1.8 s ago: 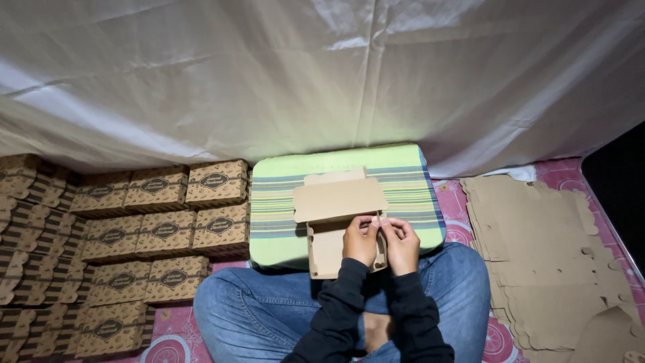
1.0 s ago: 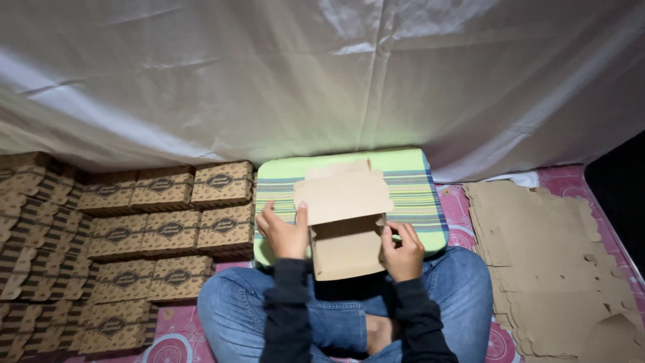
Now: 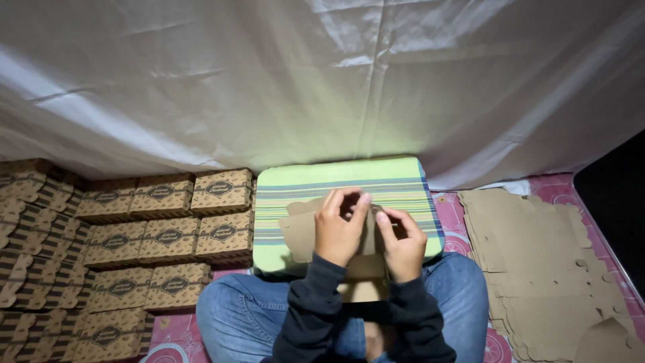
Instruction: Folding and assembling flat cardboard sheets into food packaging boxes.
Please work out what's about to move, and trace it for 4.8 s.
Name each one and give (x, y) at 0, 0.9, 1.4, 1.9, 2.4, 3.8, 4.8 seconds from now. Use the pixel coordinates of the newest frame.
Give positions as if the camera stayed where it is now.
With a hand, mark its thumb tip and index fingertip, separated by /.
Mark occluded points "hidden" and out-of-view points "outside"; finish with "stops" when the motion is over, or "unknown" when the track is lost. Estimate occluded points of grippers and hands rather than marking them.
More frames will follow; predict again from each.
brown printed cardboard food box: (338, 247) (343, 253) (344, 254) (344, 255) (361, 242) (351, 229) (356, 228)
left hand: (366, 196)/(358, 192) (372, 221)/(373, 215) (366, 220)/(365, 213) (372, 227)/(376, 216) (317, 213)/(300, 192) (319, 253)/(319, 243) (333, 254)/(322, 241)
right hand: (381, 216)/(384, 209) (387, 222)/(384, 217) (379, 225)/(377, 216) (378, 225)/(384, 215) (401, 200)/(405, 187) (392, 255)/(381, 232) (379, 253)/(383, 232)

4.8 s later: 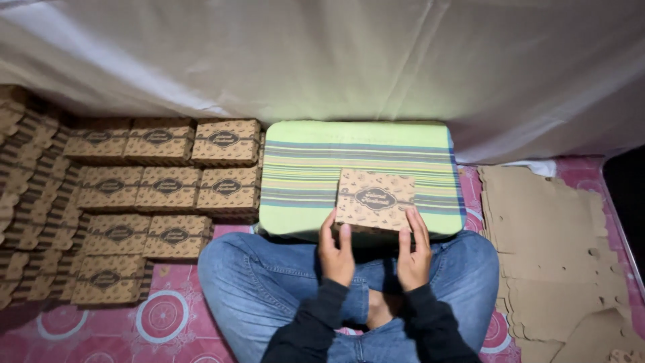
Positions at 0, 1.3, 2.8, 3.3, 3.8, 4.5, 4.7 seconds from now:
brown printed cardboard food box: (375, 202) (126, 287) (165, 276) (168, 271) (169, 272) stops
left hand: (346, 227)/(335, 211) (140, 310)/(124, 311) (182, 266)/(119, 272) (197, 267)/(141, 248) (198, 269)/(164, 245) (363, 184)/(350, 156) (365, 185)/(352, 158)
right hand: (398, 231)/(406, 209) (310, 267)/(315, 247) (316, 263)/(316, 250) (314, 265)/(314, 253) (332, 258)/(333, 247) (452, 172)/(465, 162) (503, 210)/(519, 206)

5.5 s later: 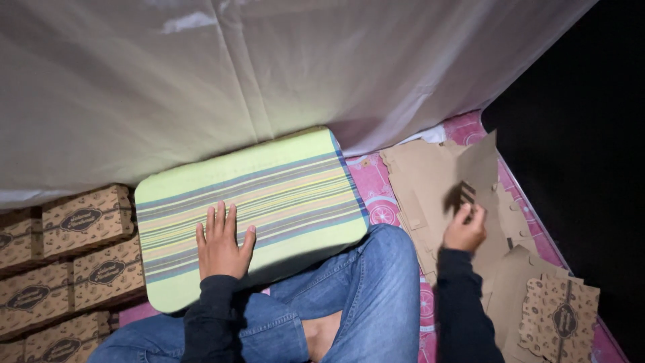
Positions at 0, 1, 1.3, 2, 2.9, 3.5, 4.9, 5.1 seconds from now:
brown die-cut cardboard box blank: (476, 197) (240, 252) (252, 248) (237, 252) (235, 243) (239, 242) (249, 235) (249, 234)
left hand: (253, 228)/(231, 204) (183, 312)/(207, 290) (207, 318)/(213, 295) (209, 340)/(184, 324) (211, 303)/(200, 290) (216, 303)/(213, 291) stops
right hand: (466, 204)/(471, 204) (312, 264)/(287, 254) (331, 253)/(333, 239) (297, 301)/(300, 278) (290, 267)/(293, 255) (211, 329)/(210, 321) (218, 331)/(207, 321) (218, 331)/(206, 320)

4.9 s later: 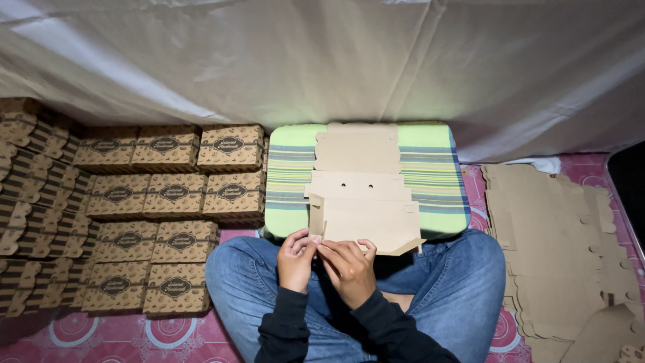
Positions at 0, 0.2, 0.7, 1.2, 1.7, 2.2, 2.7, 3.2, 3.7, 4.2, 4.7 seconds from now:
left hand: (315, 238)/(311, 229) (315, 239)/(309, 229) (320, 240)/(314, 230) (319, 238)/(315, 229) (318, 238)/(312, 229) (319, 241)/(316, 235) (318, 239)/(312, 235) (321, 237)/(313, 232) (323, 239)/(316, 228) (322, 238)/(317, 236) (330, 240)/(319, 226)
right hand: (325, 259)/(320, 246) (325, 259)/(320, 245) (328, 257)/(324, 244) (327, 258)/(324, 247) (326, 258)/(323, 248) (327, 257)/(325, 249) (329, 257)/(326, 249) (331, 255)/(329, 248) (332, 249)/(332, 241) (330, 240)/(331, 235) (337, 237)/(337, 230)

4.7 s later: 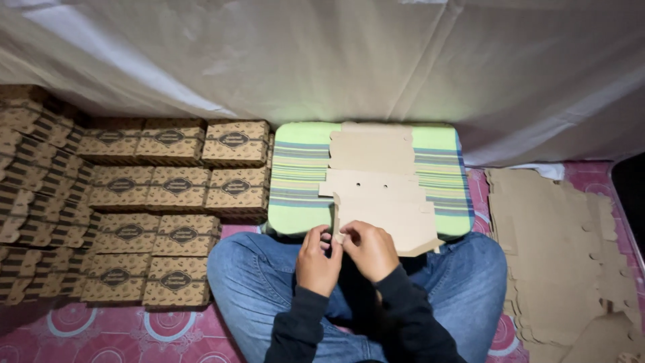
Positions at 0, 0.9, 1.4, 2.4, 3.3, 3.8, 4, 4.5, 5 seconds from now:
brown die-cut cardboard box blank: (375, 194) (372, 193) (366, 194) (363, 194) stops
left hand: (337, 240)/(327, 226) (396, 254)/(386, 229) (400, 245)/(394, 229) (403, 251)/(400, 231) (399, 262)/(404, 239) (331, 211)/(295, 196) (328, 216)/(307, 192) (331, 215)/(329, 185) (335, 218)/(333, 198)
right hand: (345, 237)/(344, 230) (427, 240)/(430, 230) (416, 236)/(421, 221) (402, 238)/(406, 226) (408, 245)/(404, 239) (415, 211)/(433, 199) (403, 210)/(430, 194) (397, 208)/(397, 186) (400, 203)/(400, 201)

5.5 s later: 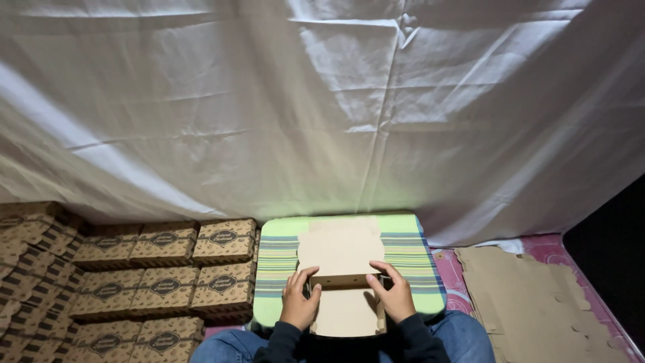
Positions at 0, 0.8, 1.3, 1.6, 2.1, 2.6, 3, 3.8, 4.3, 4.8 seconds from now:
left hand: (320, 286)/(316, 266) (365, 279)/(366, 275) (319, 295)/(309, 271) (309, 294)/(306, 272) (306, 291)/(303, 293) (307, 291)/(306, 287) (310, 287)/(308, 291) (311, 290)/(311, 291) (316, 292)/(315, 289) (314, 285)/(311, 281)
right hand: (369, 277)/(370, 262) (375, 276)/(377, 270) (369, 274)/(371, 264) (310, 284)/(315, 281) (318, 278)/(319, 278) (320, 284)/(320, 279) (318, 287)/(318, 283) (317, 293)/(316, 289) (323, 290)/(320, 287) (372, 274)/(374, 271)

